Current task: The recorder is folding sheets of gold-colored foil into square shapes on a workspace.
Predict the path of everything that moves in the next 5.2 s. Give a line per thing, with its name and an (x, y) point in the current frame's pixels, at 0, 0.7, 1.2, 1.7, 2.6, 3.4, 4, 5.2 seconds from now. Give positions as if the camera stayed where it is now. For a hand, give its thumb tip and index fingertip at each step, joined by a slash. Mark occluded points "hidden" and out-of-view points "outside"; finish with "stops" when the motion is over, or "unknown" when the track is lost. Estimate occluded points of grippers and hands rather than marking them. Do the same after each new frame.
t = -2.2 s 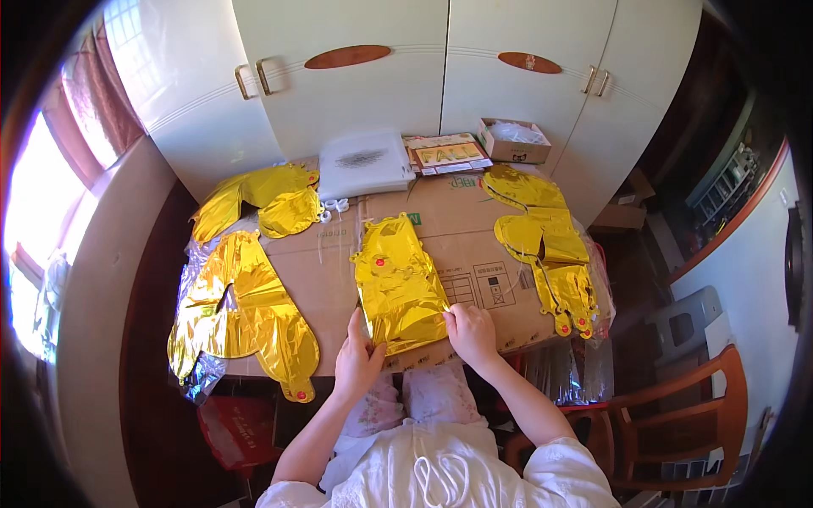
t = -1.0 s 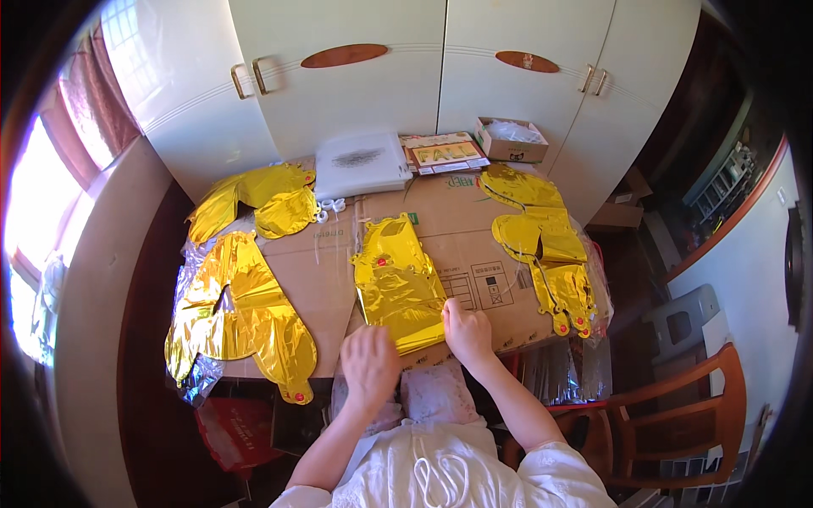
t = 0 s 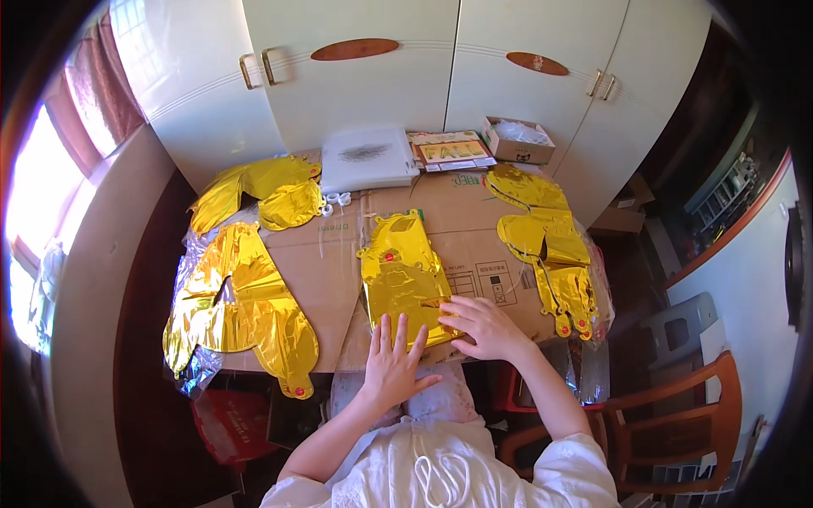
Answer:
folded gold foil balloon stack: (405, 282) (410, 304) (411, 290) (416, 305) (417, 323) (419, 329) (422, 308) (421, 309)
left hand: (440, 377)/(424, 327) (392, 378)/(402, 359) (379, 326)/(377, 322) (385, 353)/(405, 332) (380, 355)/(401, 339) (382, 354)/(404, 340) (392, 334)/(408, 317) (392, 335)/(408, 319)
right hand: (454, 343)/(442, 317) (458, 361)/(447, 352) (453, 314)/(451, 311) (453, 328)/(451, 321) (466, 358)/(463, 331) (475, 355)/(461, 334) (467, 320)/(458, 303) (466, 321)/(456, 311)

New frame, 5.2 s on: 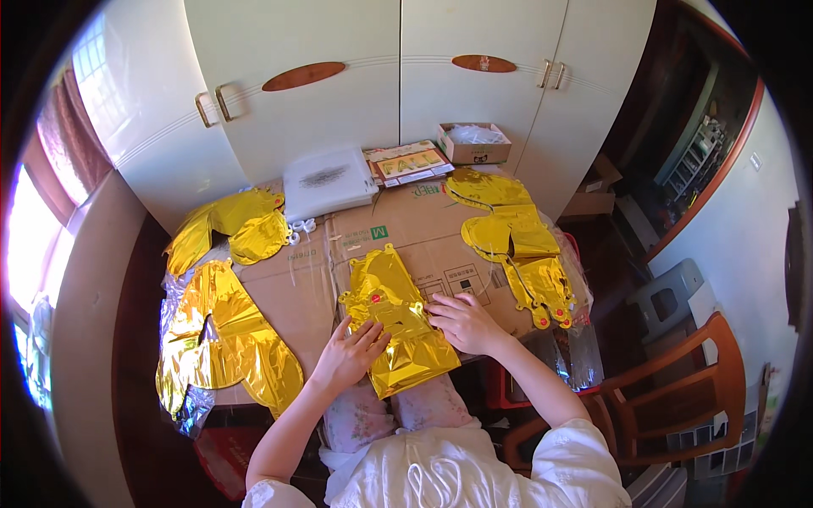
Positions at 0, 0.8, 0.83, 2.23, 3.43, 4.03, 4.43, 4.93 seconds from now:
folded gold foil balloon stack: (398, 323) (398, 321) (398, 319) (382, 288) stops
left hand: (372, 351)/(386, 334) (370, 352)/(386, 334) (369, 353)/(385, 334) (354, 301)/(345, 312) (347, 314)/(340, 318) (355, 310)/(338, 291) (396, 308)/(371, 277) (392, 309)/(370, 280)
right hand: (443, 328)/(432, 320) (438, 319)/(427, 312) (440, 318)/(428, 312) (412, 303)/(426, 306) (412, 292)/(427, 301) (420, 294)/(430, 301) (419, 293)/(431, 301) (407, 287)/(406, 268)

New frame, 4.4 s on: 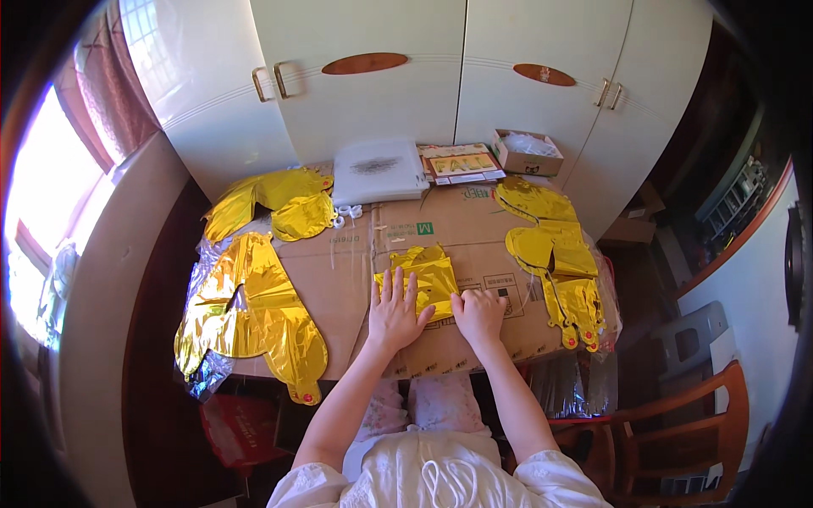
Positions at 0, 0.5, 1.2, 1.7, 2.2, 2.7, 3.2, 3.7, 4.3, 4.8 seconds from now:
folded gold foil balloon stack: (418, 286) (418, 287) (414, 293) (413, 291) (412, 290) (412, 289) (411, 289) (416, 301) (429, 304) (428, 309)
left hand: (431, 306)/(410, 271) (426, 306)/(409, 274) (369, 292)/(353, 261) (385, 317)/(383, 290) (381, 356)/(378, 329) (376, 326)/(371, 302) (398, 279)/(384, 255) (403, 308)/(385, 303) (420, 304)/(417, 267) (430, 332)/(418, 284)
right hand: (455, 294)/(466, 304) (445, 287)/(447, 268) (426, 302)/(429, 268) (421, 312)/(430, 267) unknown

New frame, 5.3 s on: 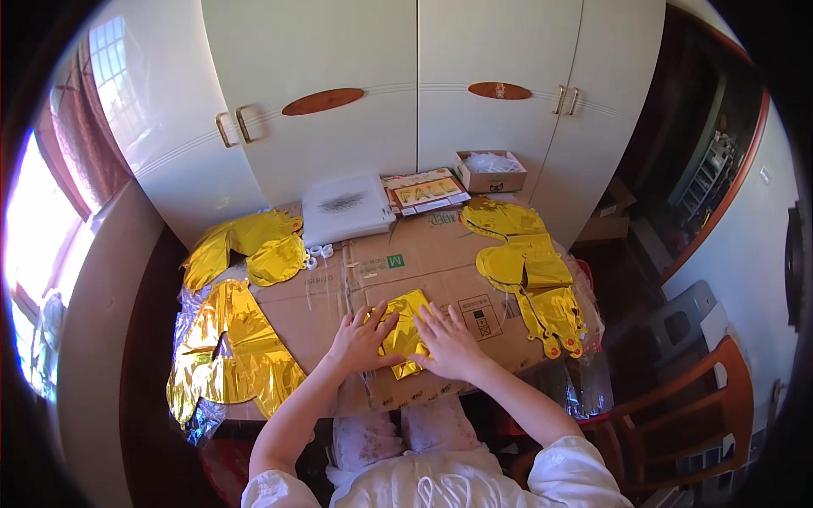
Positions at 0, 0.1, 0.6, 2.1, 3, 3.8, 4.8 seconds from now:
folded gold foil balloon stack: (404, 334) (413, 332) (441, 334) hidden hidden (440, 334) (439, 331)
left hand: (402, 357)/(395, 313) (404, 354)/(392, 314) (397, 356)/(397, 335) (396, 339)/(399, 317) (399, 345)/(399, 321) (402, 299)/(396, 307) (401, 307)/(402, 305)
right hand: (412, 356)/(417, 315) (416, 363)/(416, 326) (427, 348)/(422, 322) unknown

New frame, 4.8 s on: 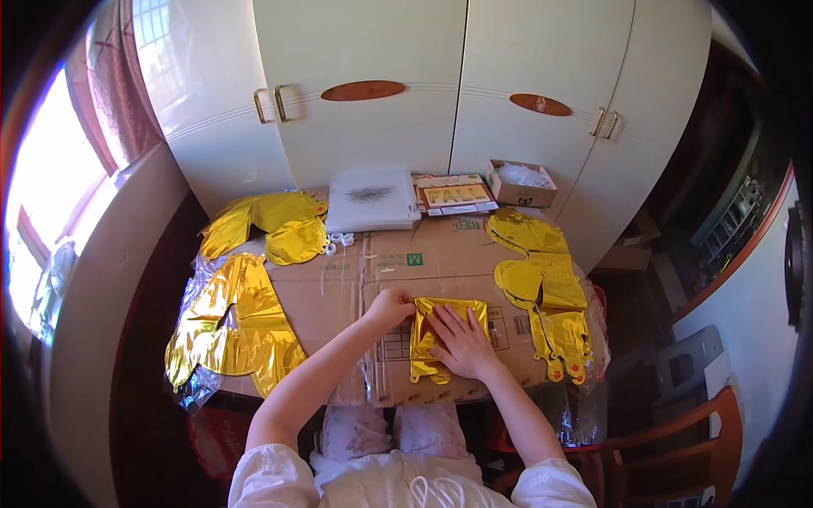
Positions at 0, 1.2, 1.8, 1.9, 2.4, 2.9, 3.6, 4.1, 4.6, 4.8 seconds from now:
folded gold foil balloon stack: (448, 337) (450, 339) (449, 340) (450, 341) (448, 340) (451, 340) (446, 340) (427, 352) (435, 349) (433, 348)
left hand: (415, 306)/(416, 305) (413, 310)/(416, 310) (408, 316)/(405, 317) (408, 317)/(405, 319) (412, 308)/(407, 314) (418, 325)/(419, 306) (400, 323)/(398, 300) (373, 387)/(374, 360) (380, 361)/(387, 340) (379, 354)/(386, 332)

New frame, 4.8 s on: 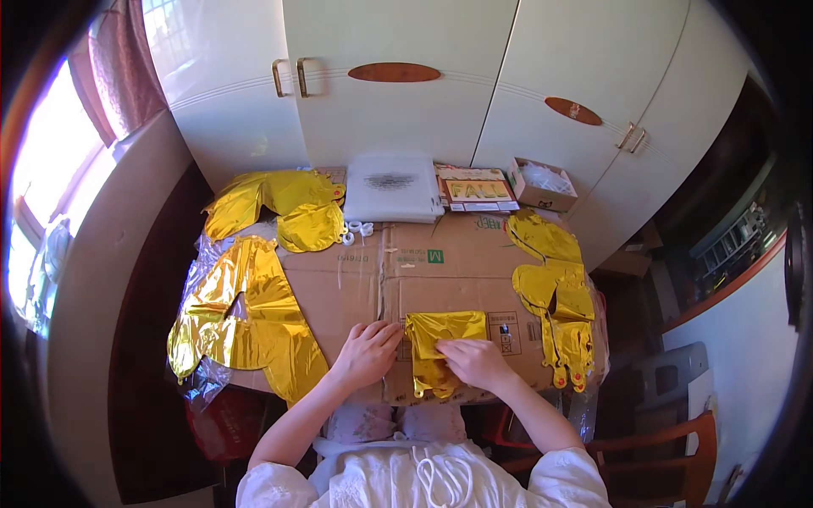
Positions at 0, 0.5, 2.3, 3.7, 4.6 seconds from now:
folded gold foil balloon stack: (447, 349) (448, 332) (449, 323) (451, 323) hidden
left hand: (392, 352)/(400, 330) (401, 344)/(406, 321) (412, 329)/(404, 318) (430, 362)/(415, 326) (403, 351)/(412, 330)
right hand: (449, 357)/(441, 345) (450, 290)/(447, 280) (436, 340)/(430, 308) unknown

